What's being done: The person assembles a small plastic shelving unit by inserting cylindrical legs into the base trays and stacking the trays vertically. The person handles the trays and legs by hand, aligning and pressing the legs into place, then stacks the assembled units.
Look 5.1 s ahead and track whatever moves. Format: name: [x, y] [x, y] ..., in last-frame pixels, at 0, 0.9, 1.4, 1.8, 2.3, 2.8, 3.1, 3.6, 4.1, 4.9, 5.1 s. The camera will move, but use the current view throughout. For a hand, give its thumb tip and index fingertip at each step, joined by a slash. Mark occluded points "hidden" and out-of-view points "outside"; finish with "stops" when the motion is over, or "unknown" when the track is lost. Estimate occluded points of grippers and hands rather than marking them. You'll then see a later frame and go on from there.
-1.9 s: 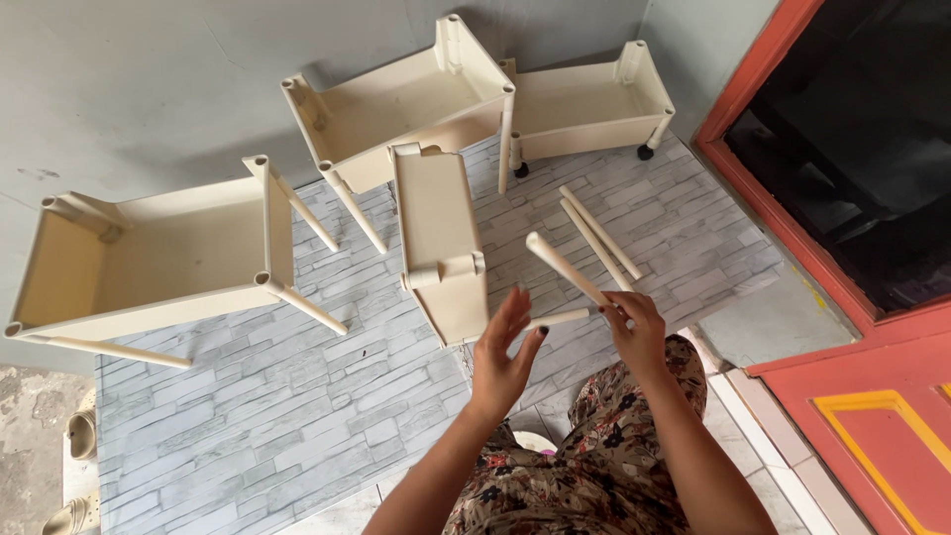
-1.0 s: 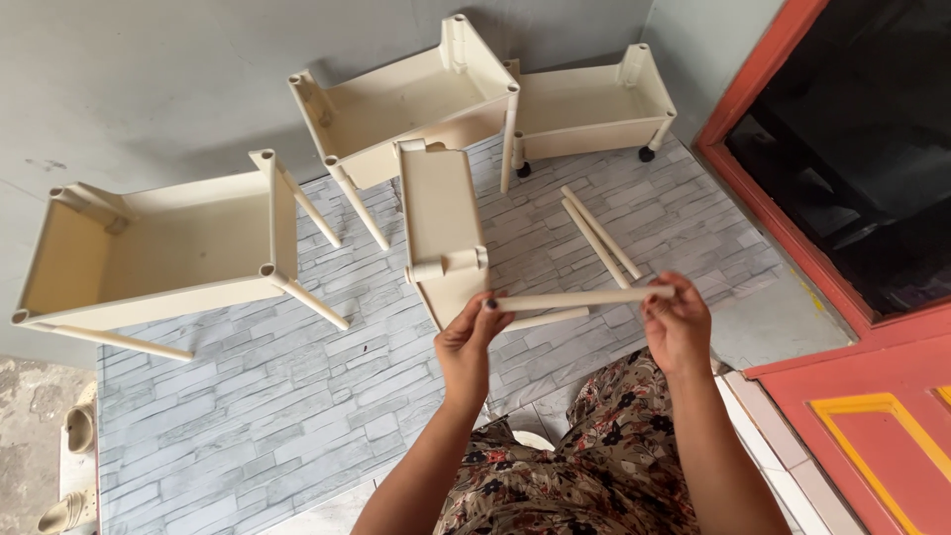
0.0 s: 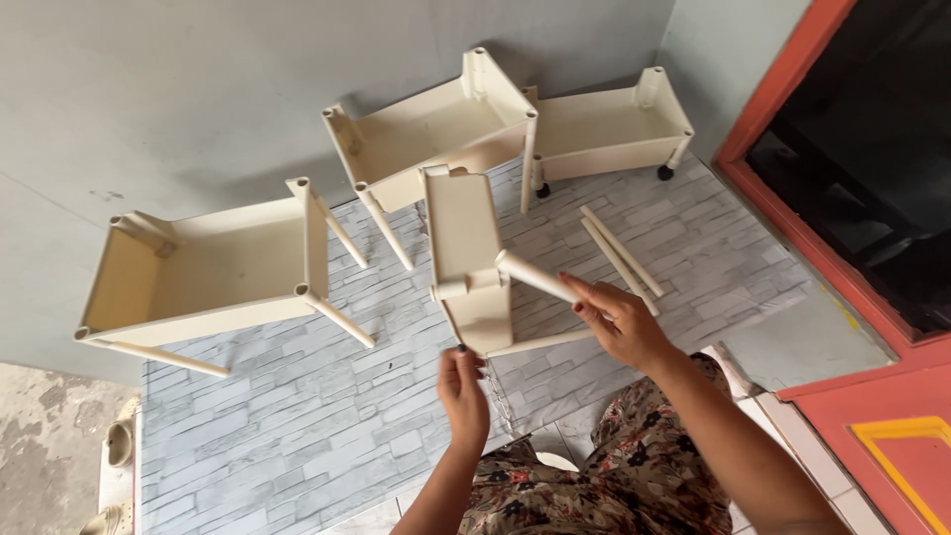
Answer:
cream plastic tray with curved rim: [468, 260] [458, 270] [460, 271] [467, 273] [478, 275] [483, 278] [494, 287] [493, 282] [498, 277] stops
cream cylindrical leg: [557, 287] [545, 294] [545, 292] [558, 298] [554, 316] [576, 355] [576, 380] [572, 367] [589, 363] stops
cream cylindrical leg: [623, 251] [623, 251] [623, 251] [623, 251] [623, 251] [623, 251] [623, 251] [623, 251] [628, 252] [641, 250] [620, 297]
cream cylindrical leg: [544, 342] [544, 342] [544, 342] [544, 342] [544, 342] [562, 287] [555, 252] [547, 232] stops
left hand: [468, 350]/[476, 353] [451, 272]/[472, 287] [453, 280]/[473, 293] [460, 282]/[478, 293] [472, 285]/[489, 299] [488, 339]/[492, 354] [507, 390]/[510, 378] [501, 385]/[501, 378] [511, 370]/[472, 321] [546, 321]/[528, 285] [568, 322]/[539, 274]
right hand: [579, 309]/[567, 281] [567, 300]/[551, 276] [551, 302]/[540, 278] [563, 301]/[549, 289] [570, 308]/[559, 310] [574, 353]/[559, 346] [571, 384]/[559, 375] [564, 375]/[554, 366] [646, 292]/[641, 283] [665, 323]/[659, 309] [647, 350]/[638, 335]

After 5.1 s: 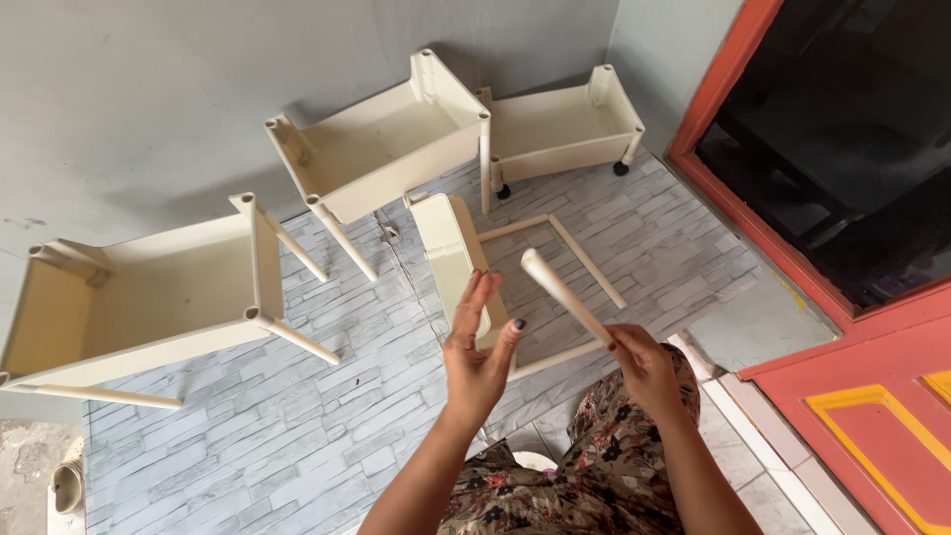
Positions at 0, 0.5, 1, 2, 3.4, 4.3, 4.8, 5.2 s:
cream cylindrical leg: [571, 302] [470, 381] [467, 363] [490, 355] [534, 351] [531, 350] [538, 352] [552, 348]
left hand: [527, 324]/[497, 277] [502, 327]/[489, 288] [427, 306]/[433, 293] [419, 318]/[423, 306] [446, 325]/[460, 360] [444, 331]/[460, 366] [446, 332]/[463, 362] [437, 320]/[441, 322]
right hand: [610, 345]/[601, 330] [603, 345]/[594, 326] [608, 337]/[607, 320] [571, 344]/[564, 321] [577, 341]/[570, 325] [562, 341]/[540, 337] [554, 347]/[547, 346] [591, 287]/[583, 283]

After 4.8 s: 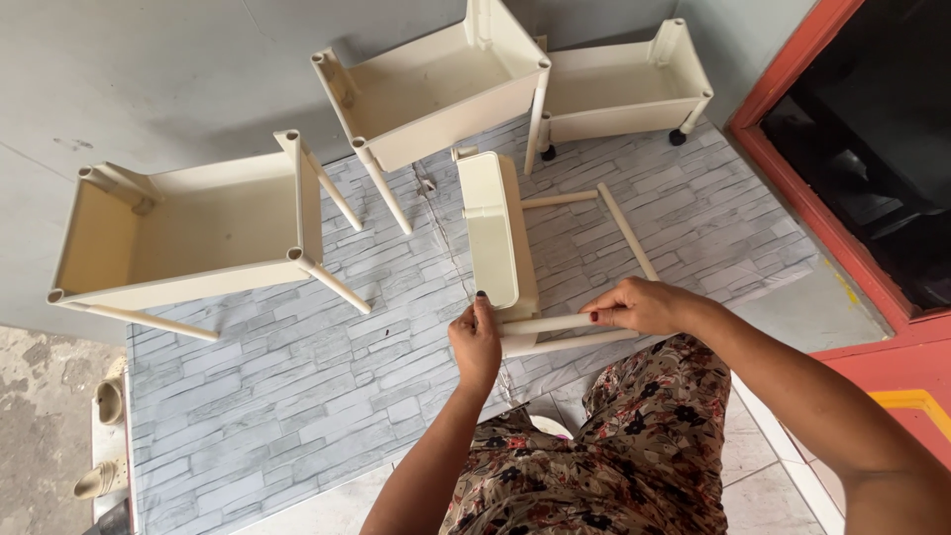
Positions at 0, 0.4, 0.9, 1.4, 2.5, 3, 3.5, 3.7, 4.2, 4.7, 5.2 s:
cream plastic tray with curved rim: [498, 247] [495, 237] [496, 231] [496, 231] [496, 231] [496, 231] [497, 249] [502, 257] [554, 206] [543, 195] [546, 198]
cream cylindrical leg: [584, 340] [584, 340] [584, 340] [584, 340] [584, 340] [584, 340] [584, 340] [584, 340] [638, 275] [612, 233] [627, 224]
cream cylindrical leg: [580, 321] [594, 319] [594, 319] [594, 319] [594, 319] [594, 319] [594, 319] [594, 319] [633, 333] [612, 318] [611, 309]
cream cylindrical leg: [629, 232] [629, 232] [629, 237] [659, 207] [611, 297] [600, 294] [632, 258] [640, 257] [662, 247] [655, 260] [651, 269]
cream cylindrical leg: [559, 199] [559, 199] [559, 199] [559, 199] [559, 199] [559, 199] [559, 199] [559, 199] [648, 79] [648, 97] [661, 105]
left hand: [481, 296]/[496, 327] [474, 282]/[477, 285] [516, 279]/[511, 271] [504, 266]/[510, 290] [549, 281]/[556, 269] [520, 243]/[537, 260] [511, 221]/[499, 214] [515, 234]/[520, 223] [549, 247]/[550, 222] [545, 293]/[544, 276] [549, 292]/[542, 277]
right hand: [590, 320]/[582, 318] [635, 261]/[626, 257] [637, 279]/[648, 264] [678, 269]/[675, 253] [658, 322]/[653, 308] [652, 325]/[646, 328] [676, 298]/[676, 290] [684, 297]/[683, 289] [698, 292]/[699, 283] [689, 300]/[690, 289] [683, 307]/[686, 296]

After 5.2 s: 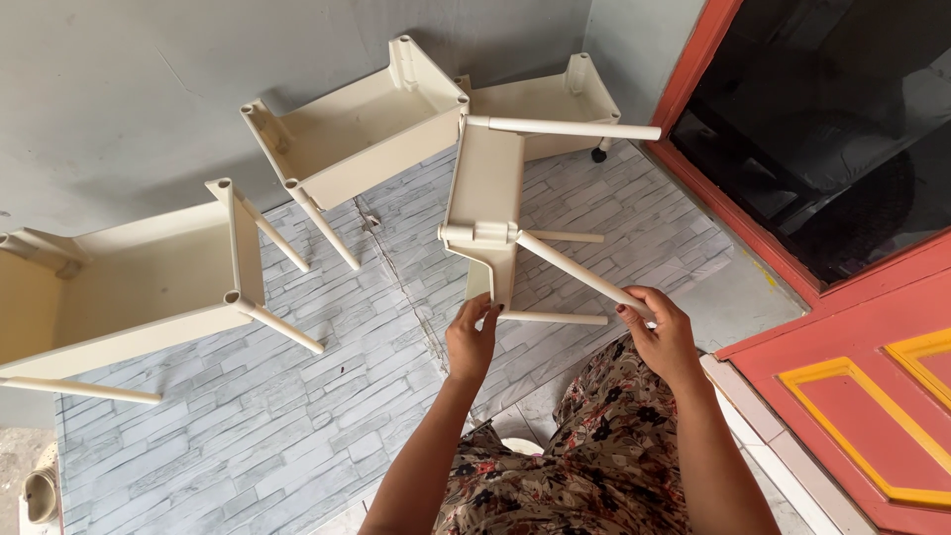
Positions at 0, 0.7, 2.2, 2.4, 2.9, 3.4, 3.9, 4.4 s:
cream cylindrical leg: [585, 275] [572, 278] [573, 269] [574, 271] [576, 264] [576, 271] [576, 268] [570, 259]
left hand: [497, 308]/[489, 295] [437, 270]/[437, 256] [482, 233]/[490, 260] [483, 234]/[490, 264] [484, 234]/[489, 263] [488, 238]/[491, 266] [491, 241]/[486, 263] [496, 247]/[469, 238]
right hand: [619, 307]/[620, 297] [614, 313]/[605, 296] [623, 282]/[610, 260] [623, 284]/[612, 265] [626, 274]/[604, 254] [618, 278]/[594, 265] [610, 280]/[595, 265] [597, 272]/[587, 249]

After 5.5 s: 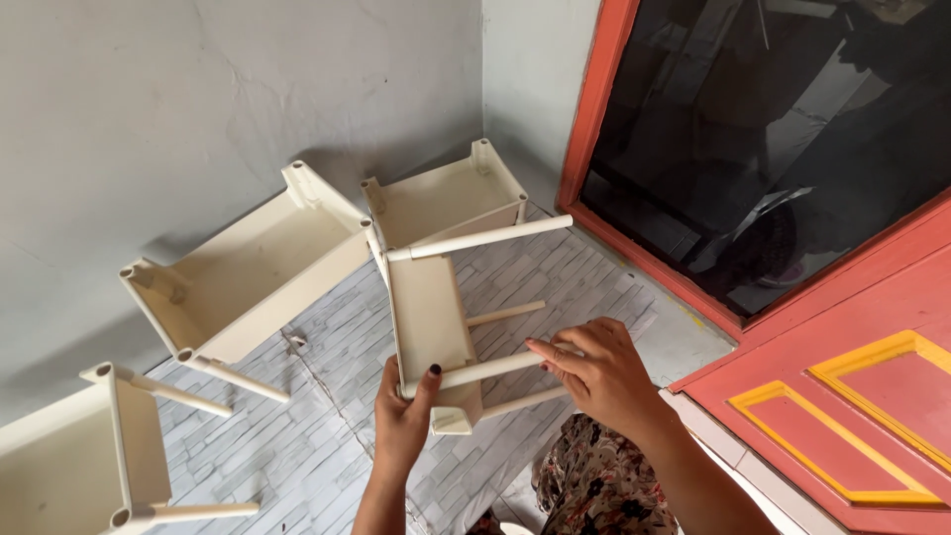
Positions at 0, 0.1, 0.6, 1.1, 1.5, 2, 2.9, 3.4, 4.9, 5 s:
cream plastic tray with curved rim: [432, 339] [430, 339] [444, 346] [445, 352] [448, 347] [464, 310] [476, 325] [464, 329] [464, 346] [465, 344]
cream cylindrical leg: [502, 314] [502, 314] [502, 314] [502, 314] [502, 314] [542, 282] [516, 224] [496, 230] [507, 258] [507, 258]
cream cylindrical leg: [525, 403] [525, 403] [525, 403] [525, 403] [525, 403] [545, 379] [531, 285] [511, 286] [516, 316] [516, 316]
cream cylindrical leg: [513, 364] [511, 362] [520, 374] [520, 374] [523, 374] [557, 393] [543, 425] [537, 420] [528, 462] [528, 462]
cream cylindrical leg: [490, 236] [490, 236] [490, 236] [490, 236] [490, 236] [550, 222] [573, 371] [564, 370] [557, 406] [558, 406]
left hand: [433, 368]/[425, 355] [432, 369]/[423, 355] [443, 373]/[441, 364] [423, 364]/[437, 361] [441, 352]/[442, 339] [453, 337]/[458, 315] [473, 429]/[476, 416] [489, 446]/[476, 414] [451, 375]/[461, 411] [449, 378]/[460, 396]
right hand: [548, 368]/[529, 347] [545, 370]/[530, 346] [547, 375]/[536, 359] [558, 362]/[531, 353] [556, 371]/[533, 348] [609, 385]/[580, 370] [568, 422]/[560, 412] [557, 414]/[550, 405] [535, 424]/[566, 409] [535, 424]/[566, 410]

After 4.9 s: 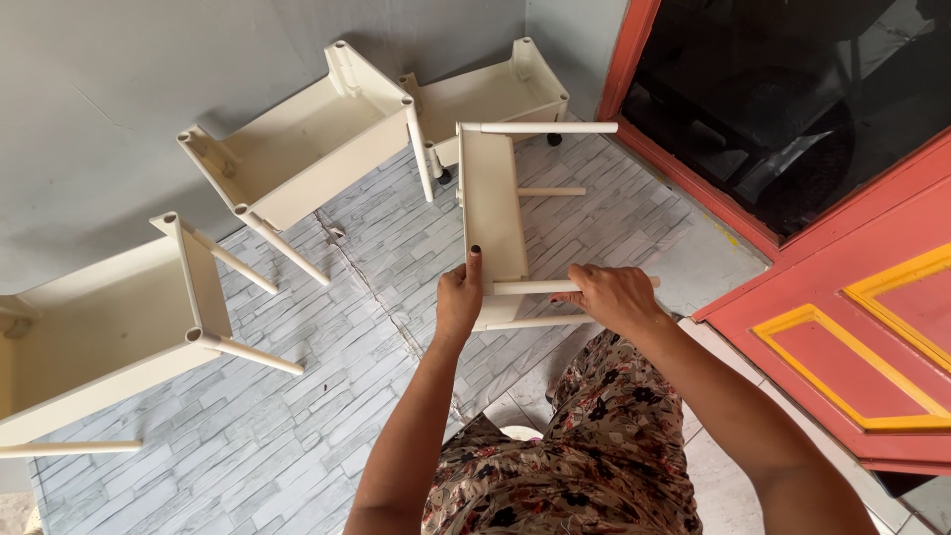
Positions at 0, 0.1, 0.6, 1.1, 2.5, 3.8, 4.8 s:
cream cylindrical leg: [547, 128] [547, 128] [547, 128] [547, 128] [547, 128] [538, 114] [596, 227]
cream cylindrical leg: [548, 192] [548, 192] [548, 192] [548, 192] [548, 192] [539, 170] [575, 118]
cream cylindrical leg: [553, 321] [553, 321] [553, 321] [553, 321] [553, 321] [525, 317] hidden
cream cylindrical leg: [576, 284] [578, 284] [579, 283] [581, 285] [577, 279] [567, 300] [564, 315]
left hand: [478, 247]/[484, 286] [477, 249]/[484, 274] [478, 251]/[488, 274] [482, 243]/[491, 273] [472, 244]/[487, 264] [463, 259]/[475, 281] [491, 307]/[485, 298]
right hand: [554, 299]/[585, 288] [554, 298]/[584, 289] [539, 298]/[564, 288] [536, 302]/[559, 288] [539, 289]/[558, 282] [544, 309]/[534, 302] [559, 319]/[544, 312]

